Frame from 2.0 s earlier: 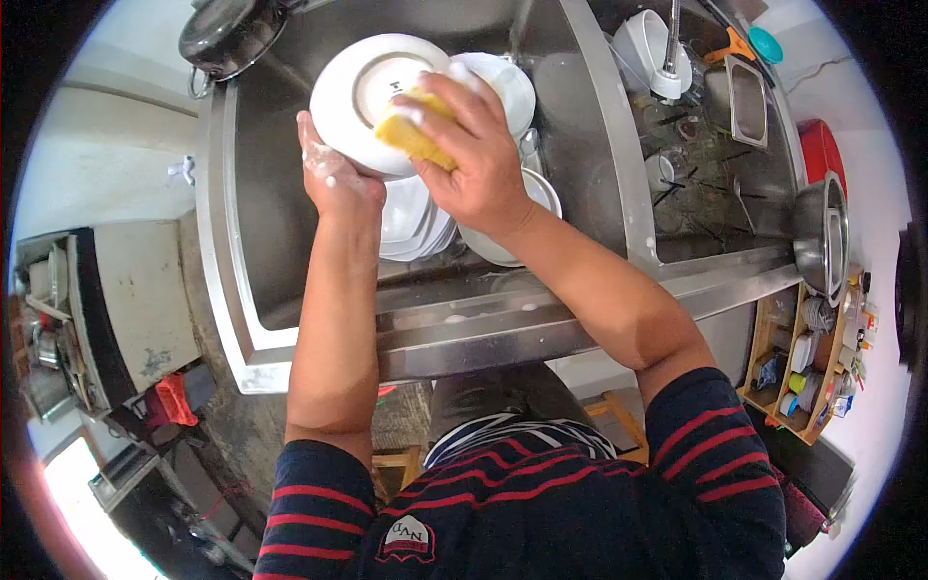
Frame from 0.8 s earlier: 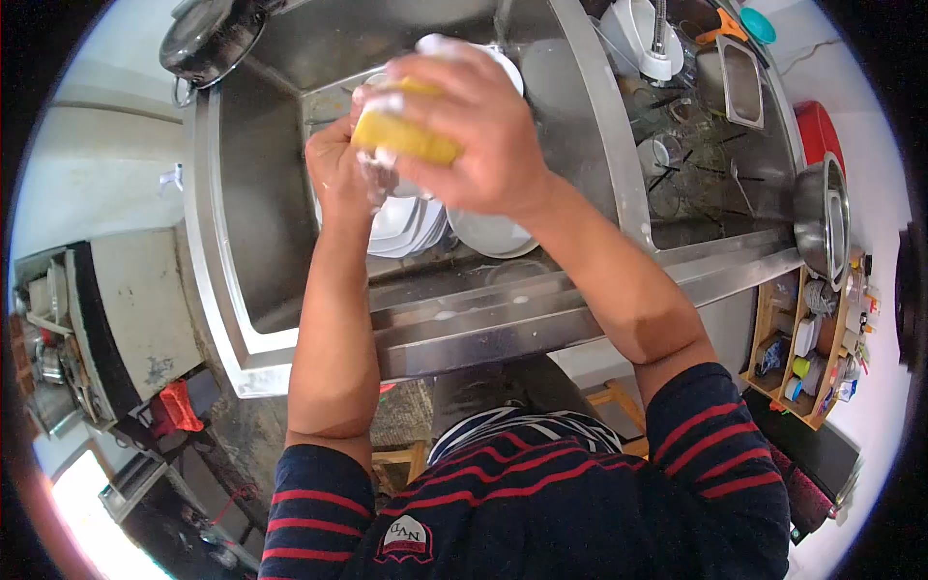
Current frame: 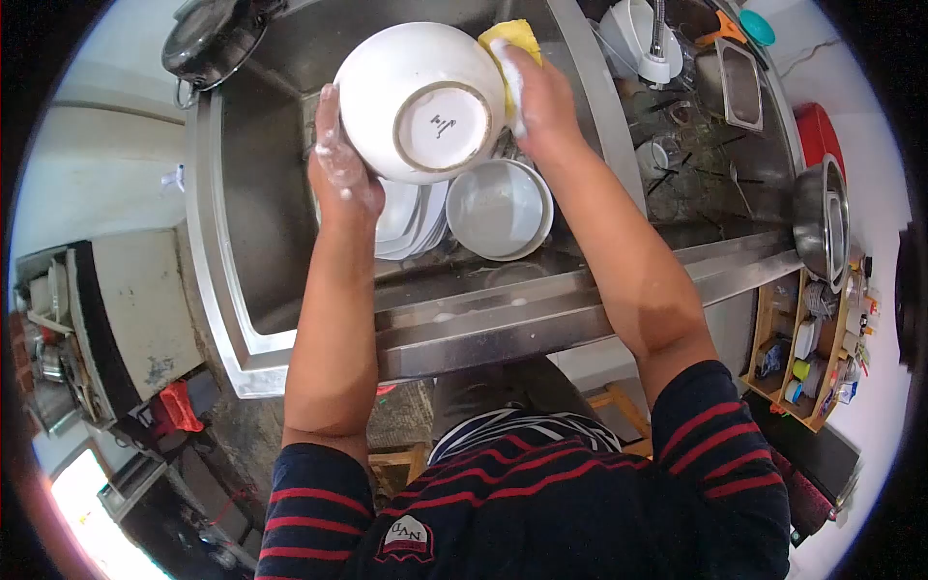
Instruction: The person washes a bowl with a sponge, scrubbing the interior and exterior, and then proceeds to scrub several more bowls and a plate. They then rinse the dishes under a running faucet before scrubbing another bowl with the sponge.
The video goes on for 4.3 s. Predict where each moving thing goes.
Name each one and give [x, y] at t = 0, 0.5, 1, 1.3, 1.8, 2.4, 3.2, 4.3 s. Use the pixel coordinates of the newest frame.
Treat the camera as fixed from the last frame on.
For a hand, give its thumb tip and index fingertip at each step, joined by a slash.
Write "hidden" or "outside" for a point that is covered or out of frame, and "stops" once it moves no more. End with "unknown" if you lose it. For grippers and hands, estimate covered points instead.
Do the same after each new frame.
white ceramic bowl: [420, 101] [404, 111] [391, 96] [380, 90] [417, 110] [392, 82] [407, 99] [407, 100]
yellow sponge: [512, 55] [456, 72] [370, 152] [443, 83] [396, 140] [508, 66] [395, 137] [381, 151]
left hand: [322, 88]/[353, 82] [334, 90]/[357, 93] [301, 123]/[333, 93] [290, 105]/[326, 76] [355, 97]/[382, 115] [300, 109]/[324, 79] [322, 97]/[345, 89] [330, 89]/[360, 107]
right hand: [505, 40]/[492, 40] [449, 84]/[449, 46] [389, 161]/[356, 140] [442, 96]/[450, 53] [391, 172]/[366, 123] [506, 41]/[479, 35] [407, 148]/[376, 111] [394, 163]/[368, 127]

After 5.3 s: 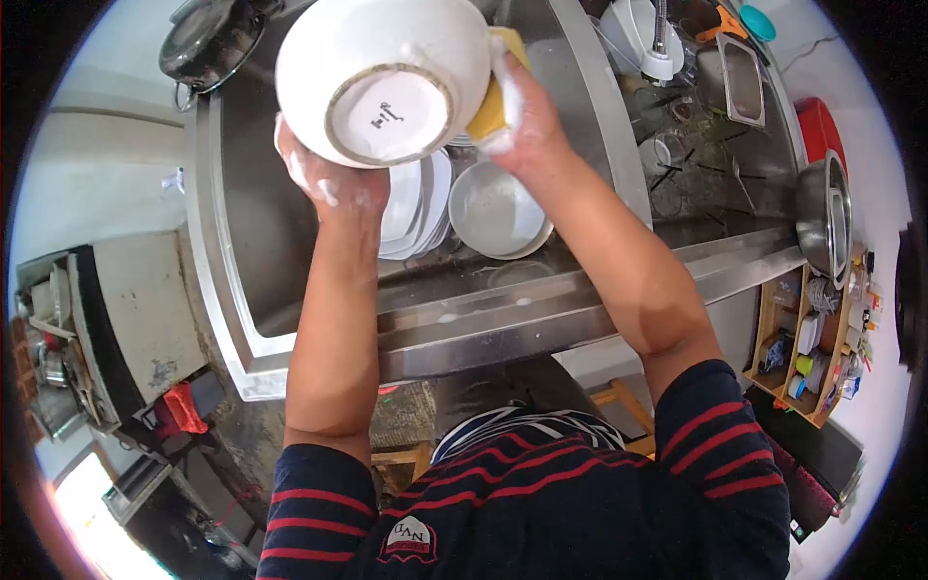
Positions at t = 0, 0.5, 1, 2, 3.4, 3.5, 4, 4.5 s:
white ceramic bowl: [384, 81] [417, 105] [366, 103] [413, 98] [368, 93] [364, 96] [371, 91] [409, 93]
yellow sponge: [496, 84] [441, 105] [414, 113] [501, 45] [373, 161] [396, 130] [492, 70] [500, 80]
left hand: [282, 111]/[311, 69] [344, 102]/[343, 82] [294, 118]/[316, 94] [315, 86]/[340, 81] [317, 111]/[343, 87] [316, 107]/[342, 82] [303, 105]/[336, 70] [349, 97]/[375, 80]
right hand: [505, 40]/[468, 32] [429, 110]/[422, 65] [429, 120]/[432, 70] [495, 54]/[489, 37] [385, 160]/[363, 124] [399, 147]/[372, 117] [465, 72]/[471, 38] [452, 106]/[436, 68]

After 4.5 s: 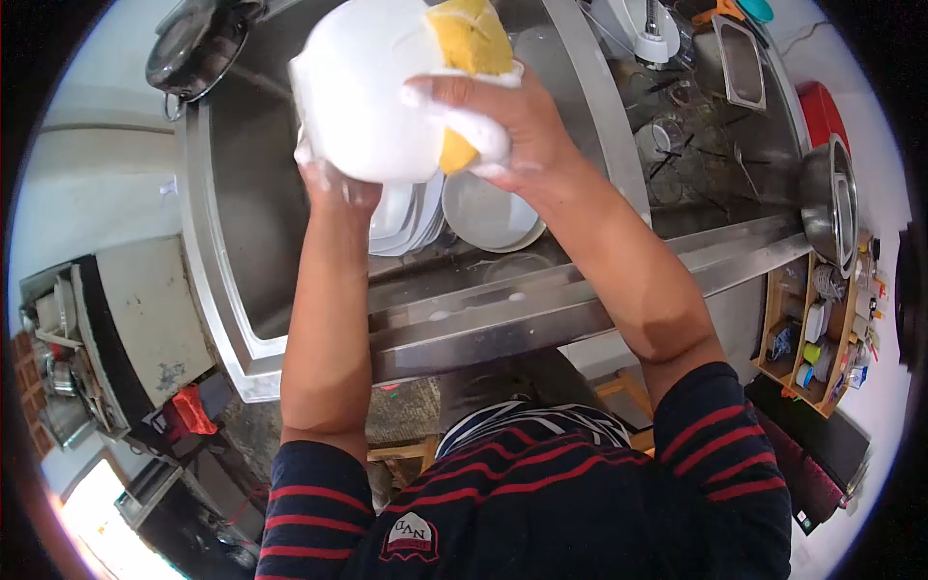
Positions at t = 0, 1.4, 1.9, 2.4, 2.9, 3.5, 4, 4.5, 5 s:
white ceramic bowl: [384, 90] [440, 96] [433, 98] [420, 99] [385, 99] [374, 111] [374, 106] [389, 95] [407, 86]
yellow sponge: [468, 70] [400, 126] [405, 144] [397, 138] [353, 140] [387, 153] [389, 147] [385, 140] [389, 132]
left hand: [329, 97]/[356, 78] [375, 102]/[383, 84] [364, 104]/[377, 92] [379, 111]/[370, 82] [327, 112]/[333, 105] [316, 105]/[329, 98] [325, 103]/[336, 95] [337, 101]/[346, 93] [355, 102]/[364, 93]
right hand: [416, 102]/[402, 63] [407, 133]/[408, 111] [410, 140]/[412, 120] [409, 142]/[414, 121] [377, 165]/[363, 143] [414, 182]/[384, 163] [410, 171]/[395, 156] [404, 168]/[386, 153] [403, 159]/[374, 141]

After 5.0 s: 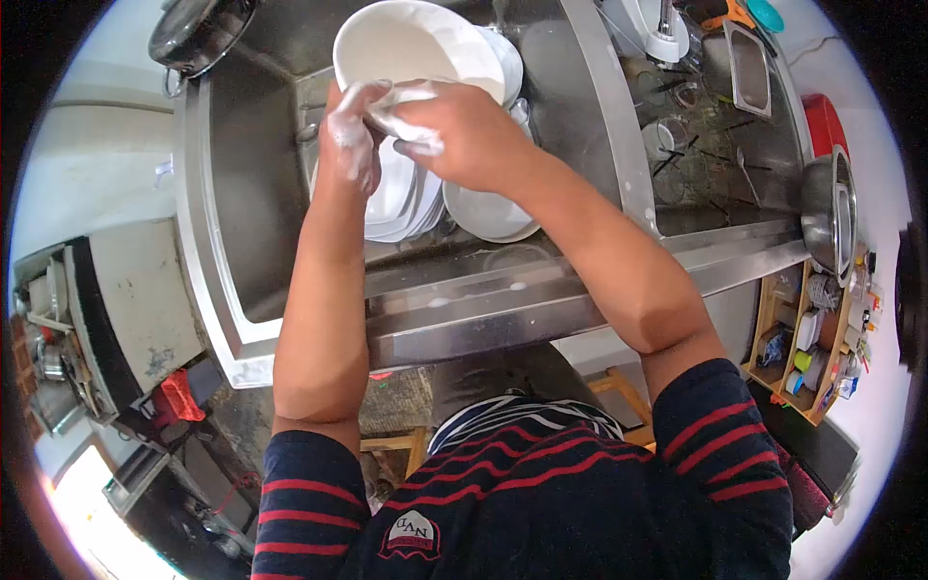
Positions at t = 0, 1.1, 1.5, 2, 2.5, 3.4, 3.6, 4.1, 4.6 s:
white ceramic bowl: [418, 67] [391, 77] [458, 95] [449, 93] [450, 106] [397, 84] [423, 80] [439, 103] [464, 110]
yellow sponge: [397, 110] [430, 76] [420, 81] [435, 78] [442, 93] [384, 139] [414, 113] [394, 122] [407, 103]
left hand: [363, 80]/[372, 72] [345, 96]/[346, 84] [393, 78]/[403, 65] [395, 75]/[403, 59] [399, 88]/[404, 67] [342, 74]/[355, 68] [377, 78]/[386, 76] [372, 85]/[381, 73] [393, 76]/[409, 72]
right hand: [411, 139]/[382, 119] [431, 111]/[419, 76] [437, 93]/[435, 58] [459, 91]/[466, 65] [466, 89]/[461, 69] [407, 172]/[395, 127] [395, 154]/[406, 109] [411, 137]/[411, 111] [422, 115]/[425, 75]

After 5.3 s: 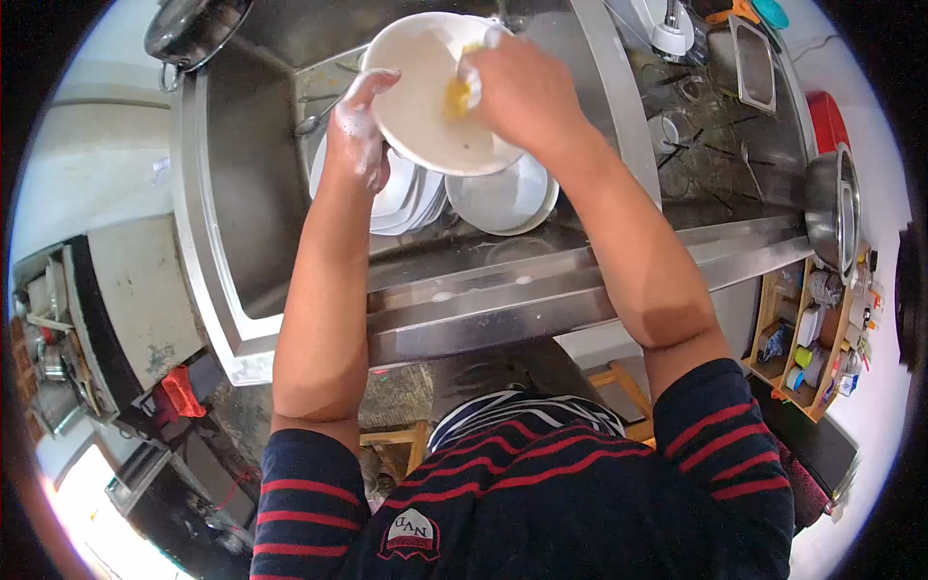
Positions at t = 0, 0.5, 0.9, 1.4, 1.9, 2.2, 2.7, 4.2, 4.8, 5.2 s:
white ceramic bowl: [450, 94] [426, 84] [435, 81] [443, 84] [431, 81] [373, 73] [395, 74] [416, 64] [371, 55] [322, 52]
yellow sponge: [461, 87] [419, 130] [434, 89] [442, 106] [424, 104] [404, 102] [456, 21] [540, 5] [504, 31] [508, 23]
left hand: [393, 72]/[405, 69] [352, 60]/[364, 51] [376, 65]/[379, 41] [393, 71]/[391, 48] [384, 71]/[376, 44] [310, 71]/[324, 60] [315, 77]/[337, 61] [354, 91]/[346, 71] [359, 95]/[334, 91] [278, 82]/[281, 66]
right hand: [470, 91]/[474, 61] [460, 143]/[429, 114] [459, 101]/[475, 70] [469, 118]/[477, 88] [443, 110]/[464, 87] [418, 129]/[418, 85] [467, 47]/[482, 8] [504, 12]/outside [454, 53]/[453, 48] [469, 21]/[481, 33]

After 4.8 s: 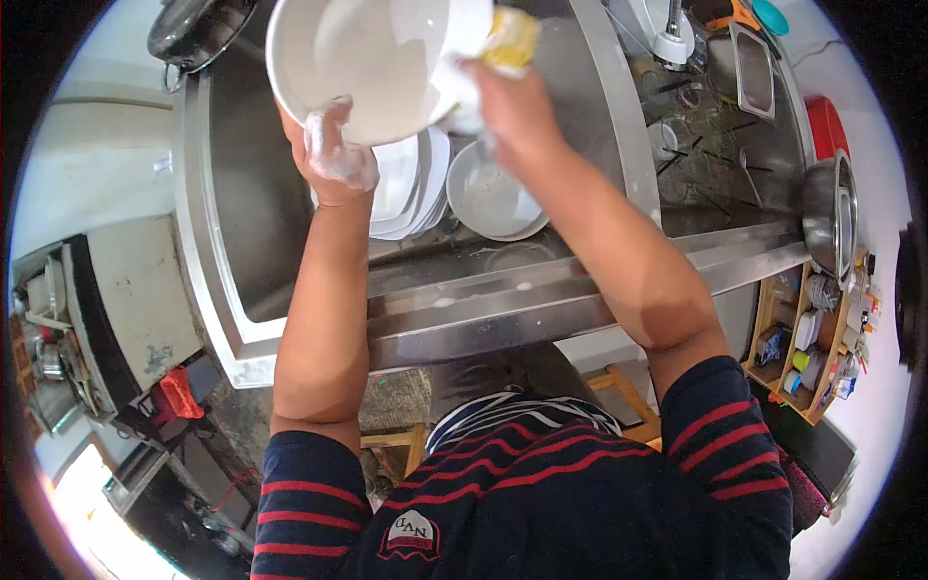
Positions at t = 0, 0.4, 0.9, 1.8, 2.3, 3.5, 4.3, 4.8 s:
white ceramic bowl: [377, 61] [328, 57] [441, 81] [437, 83] [401, 69] [469, 108] [387, 78] [480, 163]
yellow sponge: [509, 39] [513, 31] [420, 116] [437, 104] [460, 63] [423, 116] [504, 51] [501, 43]
left hand: [365, 101]/[340, 97] [284, 86]/[287, 69] [365, 60]/[377, 52] [389, 54]/[389, 48] [327, 53]/[345, 40] [406, 58]/[425, 63] [349, 73]/[340, 60] [430, 143]/[431, 133]
right hand: [459, 61]/[458, 55] [475, 30]/[486, 41] [443, 127]/[452, 107] [462, 103]/[457, 85] [466, 77]/[471, 38] [439, 130]/[433, 102] [524, 32]/[515, 28] [526, 25]/[512, 20]

